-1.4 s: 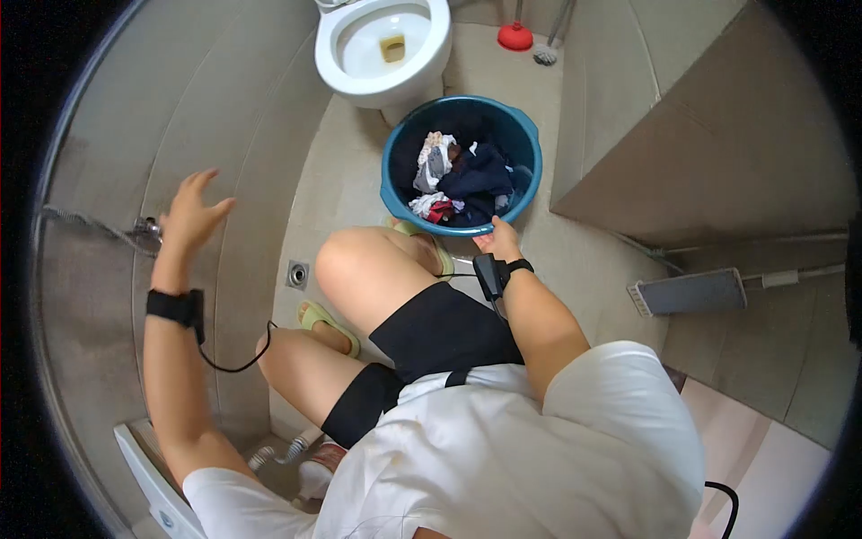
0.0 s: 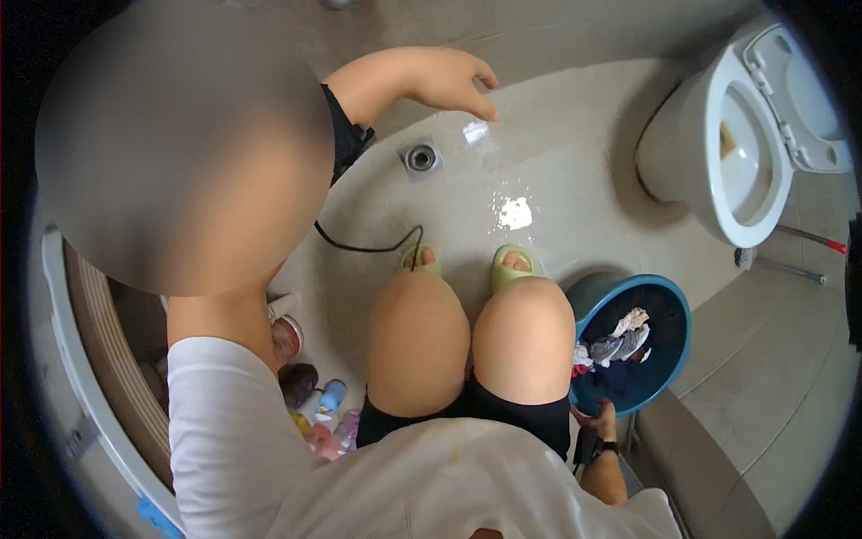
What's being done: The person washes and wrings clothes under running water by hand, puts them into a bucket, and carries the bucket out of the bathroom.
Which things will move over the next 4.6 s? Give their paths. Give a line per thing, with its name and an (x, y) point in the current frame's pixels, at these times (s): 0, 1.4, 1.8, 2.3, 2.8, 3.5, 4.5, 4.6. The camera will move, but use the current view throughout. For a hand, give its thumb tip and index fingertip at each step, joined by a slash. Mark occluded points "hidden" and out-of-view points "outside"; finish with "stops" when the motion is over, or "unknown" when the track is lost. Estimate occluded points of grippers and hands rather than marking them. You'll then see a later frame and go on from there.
left hand: (490, 115)/(482, 80) (223, 210)/(275, 246) (145, 384)/(195, 378) (236, 526)/(273, 499) (265, 507)/(303, 478) (284, 535)/(312, 512) (580, 381)/(541, 375) (582, 371)/(552, 361)
right hand: (596, 394)/(587, 398) (683, 205)/(642, 245) (728, 206)/(670, 238) (628, 290)/(617, 282) (488, 314)/(522, 288) (521, 517)/(517, 492) (621, 420)/(606, 413) (623, 411)/(611, 403)

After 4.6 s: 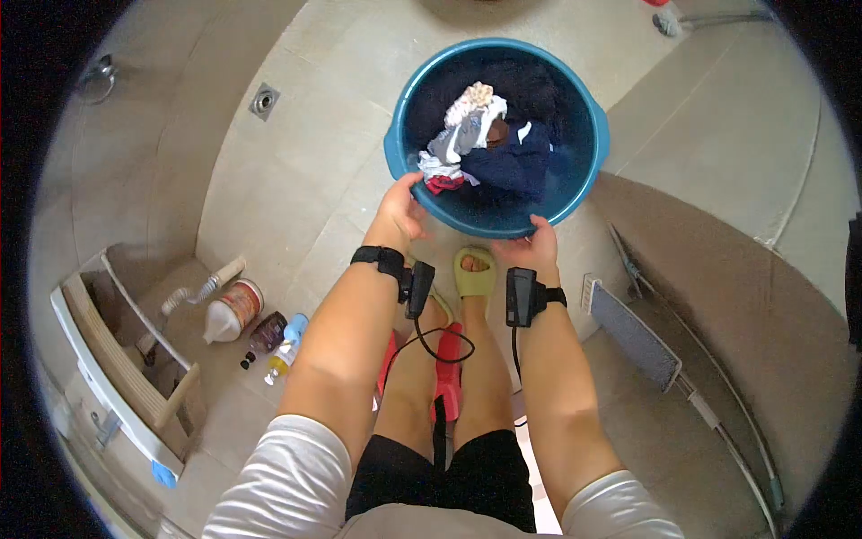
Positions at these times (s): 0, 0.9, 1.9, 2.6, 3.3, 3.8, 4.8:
blue plastic basin of clothes: (497, 137) (487, 206) (518, 356) (520, 403) (529, 457) (505, 455) (482, 402)
left hand: (424, 174)/(411, 188) (406, 233)/(402, 243) (404, 296)/(411, 298) (471, 317)/(479, 326) (522, 386)/(498, 373) (556, 349)/(535, 351) (496, 294)/(499, 300)
right hand: (531, 211)/(515, 208) (569, 256)/(564, 254) (572, 418)/(563, 404) (535, 471)/(531, 458) (528, 534)/(514, 523) (473, 534)/(466, 518) (447, 481)/(444, 472)

